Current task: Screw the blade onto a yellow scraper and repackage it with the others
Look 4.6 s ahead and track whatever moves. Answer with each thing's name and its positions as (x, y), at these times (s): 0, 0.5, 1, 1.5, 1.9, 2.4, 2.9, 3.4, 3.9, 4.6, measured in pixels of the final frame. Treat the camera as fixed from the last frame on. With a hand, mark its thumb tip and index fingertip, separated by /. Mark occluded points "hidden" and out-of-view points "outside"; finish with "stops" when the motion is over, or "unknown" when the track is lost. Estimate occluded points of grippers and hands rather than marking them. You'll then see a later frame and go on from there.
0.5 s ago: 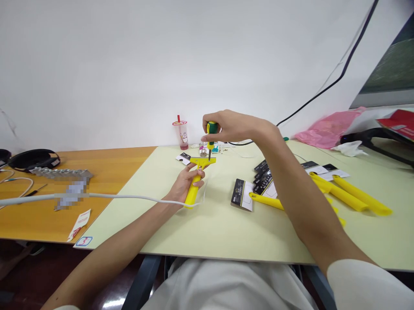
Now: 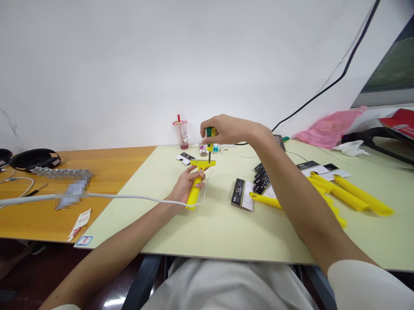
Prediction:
right hand: (205, 146)/(206, 141) (209, 147)/(211, 142) (207, 152)/(207, 143) (209, 150)/(208, 143) (212, 150)/(209, 143) (209, 148)/(208, 141) (207, 149)/(206, 143) (209, 149)/(207, 143) (206, 149)/(208, 142) (205, 149)/(209, 141)

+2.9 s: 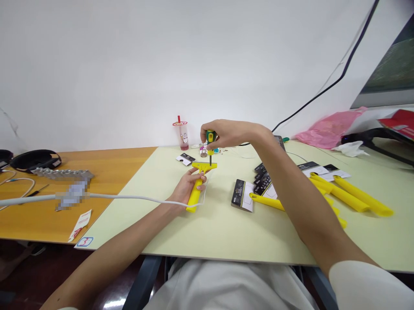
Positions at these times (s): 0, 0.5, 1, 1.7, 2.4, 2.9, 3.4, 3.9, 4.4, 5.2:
right hand: (208, 150)/(207, 144) (209, 150)/(207, 144) (207, 150)/(208, 143) (206, 150)/(209, 142) (203, 153)/(211, 146) (200, 155)/(217, 143) (204, 155)/(206, 142) (211, 149)/(206, 143) (208, 155)/(209, 145) (205, 150)/(208, 143)

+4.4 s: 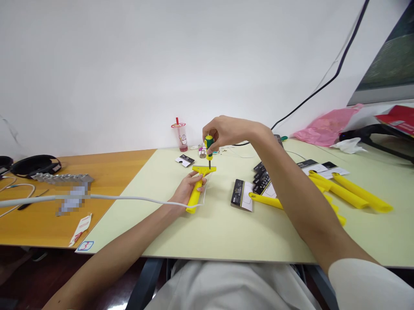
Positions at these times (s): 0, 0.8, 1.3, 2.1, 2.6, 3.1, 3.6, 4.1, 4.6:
green and yellow screwdriver: (209, 146) (207, 144) (206, 140) (204, 137) (204, 135) (204, 136) (205, 109) (235, 86) (225, 105)
yellow scraper: (197, 189) (197, 188) (196, 183) (194, 181) (195, 180) (194, 180) (189, 183) (195, 176) (199, 176)
left hand: (205, 176)/(201, 170) (204, 174)/(200, 169) (202, 170)/(196, 166) (201, 166)/(195, 163) (202, 167)/(194, 163) (201, 166)/(193, 163) (196, 168)/(188, 166) (203, 167)/(192, 160) (207, 169)/(196, 160)
right hand: (206, 156)/(207, 146) (203, 152)/(206, 144) (204, 148)/(206, 141) (203, 143)/(200, 136) (203, 142)/(201, 135) (204, 142)/(203, 136) (202, 126)/(203, 112) (225, 91)/(232, 71) (209, 113)/(210, 105)

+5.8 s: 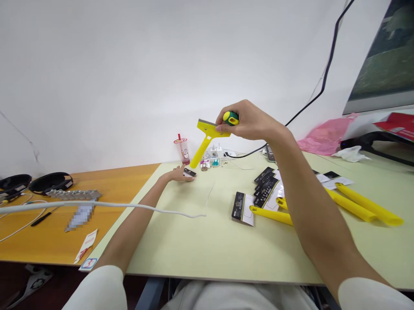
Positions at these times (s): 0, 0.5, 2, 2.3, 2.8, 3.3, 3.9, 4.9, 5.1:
green and yellow screwdriver: (232, 119) (233, 119) (227, 115) (226, 115) (225, 114) (223, 115) (219, 127) stops
yellow scraper: (205, 143) (206, 142) (189, 132) (192, 134) (191, 135) (189, 133) (182, 148) (185, 171) (185, 176)
black and white card sleeve: (189, 172) (186, 168) (196, 125) (203, 126) (204, 132) (196, 127) (186, 120) (187, 143) (188, 148)
left hand: (195, 179)/(188, 166) (191, 174)/(187, 159) (206, 148)/(186, 106) (215, 152)/(196, 107) (200, 144)/(201, 114) (201, 137)/(201, 135) (191, 133)/(187, 139) (201, 142)/(189, 156) (206, 149)/(192, 162)
right hand: (215, 132)/(219, 130) (219, 128)/(221, 128) (204, 119)/(209, 122) (206, 122)/(208, 123) (206, 123)/(209, 125) (195, 116)/(205, 128) (197, 140)/(199, 138) (199, 138)/(195, 127) (199, 138)/(200, 135)

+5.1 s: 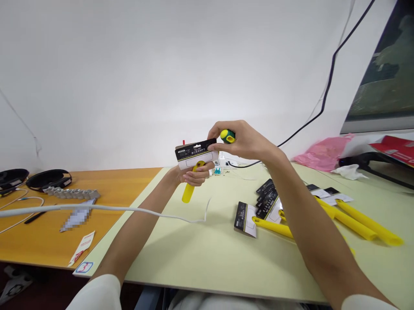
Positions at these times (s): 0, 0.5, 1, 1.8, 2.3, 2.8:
green and yellow screwdriver: (228, 137) (245, 121) (241, 137) (287, 221) (270, 225) (266, 222)
yellow scraper: (191, 182) (214, 161) (233, 182) (260, 228) (250, 230) (253, 234)
black and white card sleeve: (196, 154) (213, 136) (223, 158) (240, 207) (240, 214) (242, 215)
left hand: (213, 157)/(198, 168) (219, 155)/(225, 171) unknown
right hand: (210, 146)/(211, 143) (223, 128)/(227, 127) (226, 148)/(229, 147) (280, 230)/(285, 228) (259, 219)/(267, 228) (254, 212)/(261, 225)

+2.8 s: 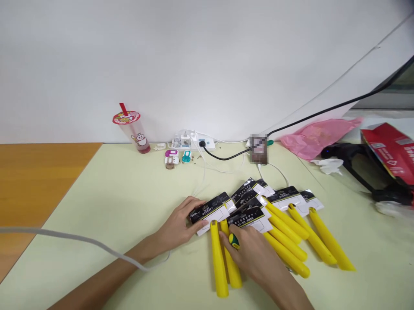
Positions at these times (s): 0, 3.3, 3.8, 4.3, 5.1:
green and yellow screwdriver: (234, 242) hidden hidden hidden (295, 213)

